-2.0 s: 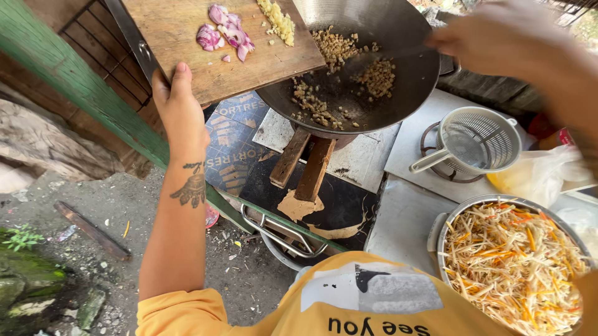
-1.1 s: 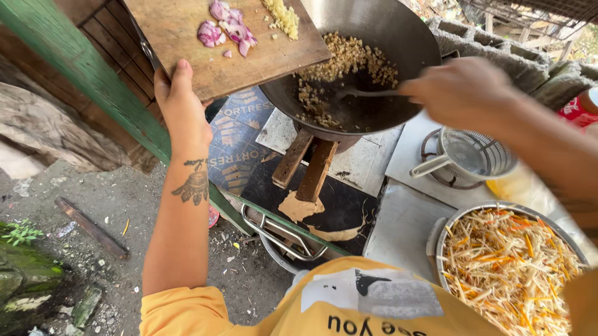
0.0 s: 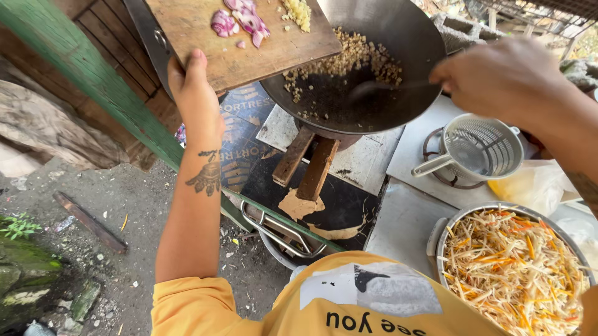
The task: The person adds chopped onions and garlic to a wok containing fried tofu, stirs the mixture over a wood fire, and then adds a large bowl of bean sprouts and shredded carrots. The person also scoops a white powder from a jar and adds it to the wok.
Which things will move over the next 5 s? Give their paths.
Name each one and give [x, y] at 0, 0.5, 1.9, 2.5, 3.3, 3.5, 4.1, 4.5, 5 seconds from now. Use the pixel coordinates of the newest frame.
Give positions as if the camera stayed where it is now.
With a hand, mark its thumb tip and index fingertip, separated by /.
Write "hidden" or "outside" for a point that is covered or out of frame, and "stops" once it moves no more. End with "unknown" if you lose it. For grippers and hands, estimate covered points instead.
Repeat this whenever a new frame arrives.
wooden cutting board: [238, 28] [242, 30] [230, 39] [296, 42] [307, 33] [303, 30] [304, 30] [301, 32] [255, 44]
metal spatula: [406, 86] [421, 76] [405, 49] [398, 21] [385, 25] [408, 81] [410, 51] [451, 26] [448, 95]
chopped red onion: [240, 21] [244, 23] [232, 31] [292, 42] [303, 29] [335, 94] [346, 117] stops
minced garlic: [297, 11] [300, 16] [285, 27] [352, 55] [374, 110] stops
fried tofu cubes: [346, 58] [349, 58] [335, 60] [330, 66] stops
left hand: [195, 54]/[192, 44] [198, 57]/[194, 44] [185, 66]/[181, 55] [256, 44]/[257, 46] [269, 18]/[269, 24] [268, 18]/[267, 24] [264, 14]/[265, 20] [261, 17]/[262, 17] [172, 17]/[168, 23]
right hand: [446, 87]/[436, 80] [479, 75]/[459, 78] [454, 61]/[445, 52] [446, 56]/[439, 41] [444, 72]/[435, 57] [456, 113]/[447, 101] [460, 95]/[454, 84] [476, 52]/[470, 37] [514, 114]/[501, 105]

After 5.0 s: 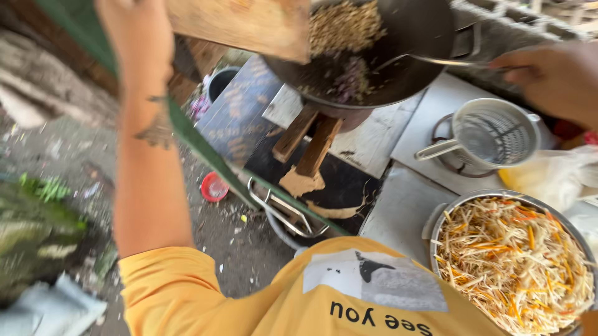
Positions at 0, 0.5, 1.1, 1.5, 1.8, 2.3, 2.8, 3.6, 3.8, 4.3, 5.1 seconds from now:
wooden cutting board: [238, 14] [149, 65] [208, 123] [202, 120] stops
metal spatula: [439, 62] [380, 52] [376, 47] [414, 40] [420, 62] [414, 82] [409, 84] [408, 95] [404, 91] [398, 93] [392, 88]
light brown firewood plank: [318, 147] [318, 147] [318, 147] [318, 147] [318, 147] [310, 146] [307, 146] [308, 158] [307, 155] [313, 157] [307, 154]
minced garlic: [356, 75] [334, 77] [334, 79] [336, 72] [334, 80] stops
left hand: outside [76, 62]/[61, 72] [186, 118]/[175, 121] [175, 128]/[161, 118] [191, 141]/[178, 134] [307, 180]/[301, 156] [302, 170]/[296, 153] [290, 173]/[291, 166] [291, 174]/[287, 167] [294, 175]/[296, 170] [291, 174]/[288, 167]
right hand: [508, 80]/[497, 70] [430, 57]/[418, 49] [427, 47]/[414, 41] [483, 31]/[469, 30] [476, 68]/[470, 60] [472, 107]/[467, 91] [465, 112]/[461, 96] [461, 118]/[455, 106] [457, 113]/[449, 101] [449, 115]/[442, 100] [445, 111]/[442, 102]

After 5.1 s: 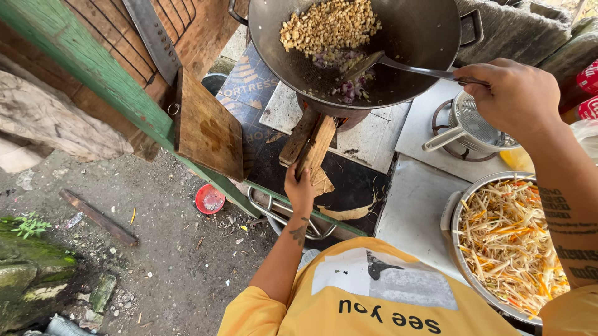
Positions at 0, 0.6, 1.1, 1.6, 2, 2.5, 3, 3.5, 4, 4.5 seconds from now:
metal spatula: [413, 69] [414, 70] [419, 60] [415, 59] [441, 47] [383, 40] [420, 44] [410, 64] [377, 82] [385, 77]
light brown firewood plank: [317, 147] [321, 141] [317, 142] [315, 145] [315, 145] [315, 145] [315, 145] [308, 127] [311, 146] [324, 151]
dark brown firewood plank: [298, 137] [298, 137] [298, 137] [295, 136] [296, 135] [320, 135] stops
chopped red onion: [348, 84] [348, 84] [348, 84] [348, 84] [348, 84] [351, 86] [363, 66] [357, 62] [356, 99] [357, 94]
minced garlic: [352, 65] [352, 65] [352, 65] [352, 65] [352, 65] [347, 62] [378, 62] [377, 73] [376, 84] [375, 94]
left hand: [305, 168]/[301, 162] [316, 160]/[311, 148] [314, 158]/[304, 150] [292, 155]/[284, 152] [287, 155]/[275, 153] [281, 165]/[278, 159] [304, 137]/[302, 137] [312, 151]/[301, 139] [313, 157]/[304, 145] [323, 169]/[320, 157]
right hand: [468, 86]/[463, 78] [466, 89]/[463, 80] [479, 78]/[473, 65] [476, 77]/[470, 65] [514, 57]/[505, 45] [416, 49]/[409, 43] [455, 63]/[453, 46] [442, 70]/[441, 73] [403, 73]/[403, 81] [417, 87]/[414, 90]

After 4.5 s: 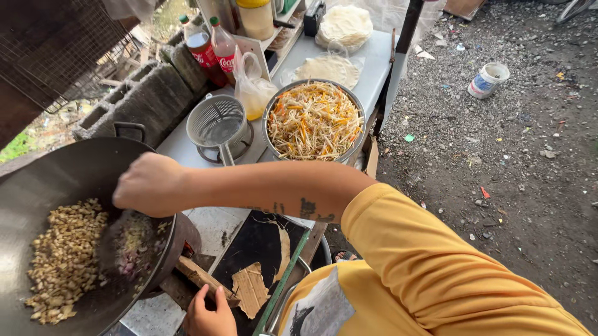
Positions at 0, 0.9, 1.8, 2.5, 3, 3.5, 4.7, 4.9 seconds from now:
metal spatula: [117, 229] [121, 232] [122, 222] [99, 240] [129, 219] [131, 210] [129, 242] [120, 259]
light brown firewood plank: [204, 280] [200, 291] [200, 291] [202, 283] [200, 286] [188, 275] [169, 304] [169, 304]
chopped red onion: [129, 257] [131, 272] [122, 270] [114, 267] [121, 267] [110, 252] [55, 317] [54, 320]
minced garlic: [136, 238] [138, 249] [130, 248] [121, 247] [132, 245] hidden [53, 303] [53, 305]
left hand: [219, 289]/[205, 291] [213, 296]/[201, 298] [218, 300]/[204, 300] [219, 297]/[206, 295] [219, 297]/[204, 296] [216, 285]/[202, 278] [233, 289]/[220, 274] [256, 282]/[247, 265]
right hand: [142, 199]/[144, 202] [143, 207]/[143, 209] [145, 196]/[145, 200] [137, 215]/[123, 221] [159, 192]/[155, 195] [163, 191]/[151, 192] [185, 233]/[175, 222] [173, 257]/[176, 244]

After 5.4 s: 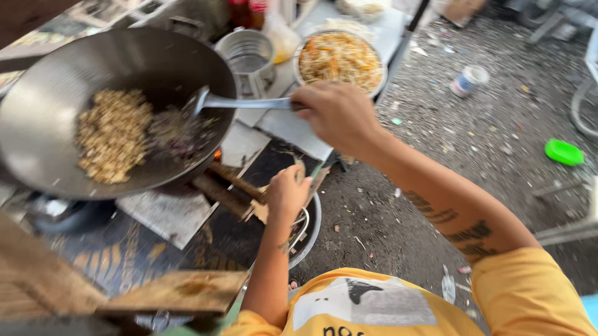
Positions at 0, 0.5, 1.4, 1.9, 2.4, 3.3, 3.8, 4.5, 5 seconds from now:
metal spatula: [245, 104] [235, 114] [222, 105] [208, 118] [207, 104] [203, 115] [204, 100] [174, 84] [208, 79]
light brown firewood plank: [237, 183] [237, 183] [229, 173] [231, 172] [232, 172] [236, 170] [231, 173] [219, 185] [231, 188]
chopped red onion: [176, 137] [164, 155] [173, 137] [173, 135] [169, 138] [176, 132] [170, 136] [166, 139] [179, 143]
minced garlic: [172, 137] [170, 143] [180, 128] [178, 127] [176, 126] [185, 112] [178, 119] [168, 128] [184, 132]
left hand: [310, 179]/[301, 171] [288, 180]/[270, 170] [279, 183]/[262, 178] [285, 183]/[266, 176] [281, 187]/[261, 179] [282, 185]/[263, 178] [283, 189]/[264, 183] [265, 189]/[239, 189] [265, 195]/[239, 201]
right hand: [298, 111]/[295, 100] [296, 119]/[290, 107] [255, 100]/[249, 96] [236, 113]/[235, 111] [235, 103]/[237, 100] [235, 109]/[235, 106] [236, 95]/[235, 92] [208, 64]/[204, 64] [233, 53]/[223, 47]

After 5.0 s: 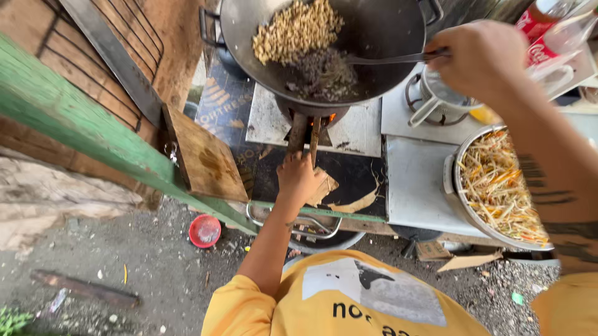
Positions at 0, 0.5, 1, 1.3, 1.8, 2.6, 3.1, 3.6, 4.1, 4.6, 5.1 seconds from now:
metal spatula: [392, 60] [418, 48] [397, 43] [386, 58] [415, 42] [383, 30] [413, 55] [391, 43] [380, 37] [400, 26] [407, 27]
chopped red onion: [322, 75] [323, 70] [319, 69] [319, 70] [317, 64] [321, 70] [332, 67] [322, 66] [328, 71] [322, 69] [320, 70]
left hand: [324, 173]/[308, 154] [316, 174]/[305, 154] [312, 175]/[305, 167] [312, 175]/[304, 168] [311, 172]/[302, 166] [315, 171]/[305, 161] [319, 169]/[303, 160] [313, 161]/[297, 157] [303, 152]/[292, 162] [294, 147]/[295, 159] [297, 165]/[311, 181]
right hand: [432, 63]/[432, 51] [467, 54]/[468, 40] [436, 44]/[438, 39] [428, 60]/[427, 49] [464, 48]/[467, 28] [422, 33]/[424, 25] [460, 49]/[460, 35] [446, 42]/[444, 27] [413, 38]/[415, 30] [444, 26]/[446, 13] [461, 31]/[462, 17]

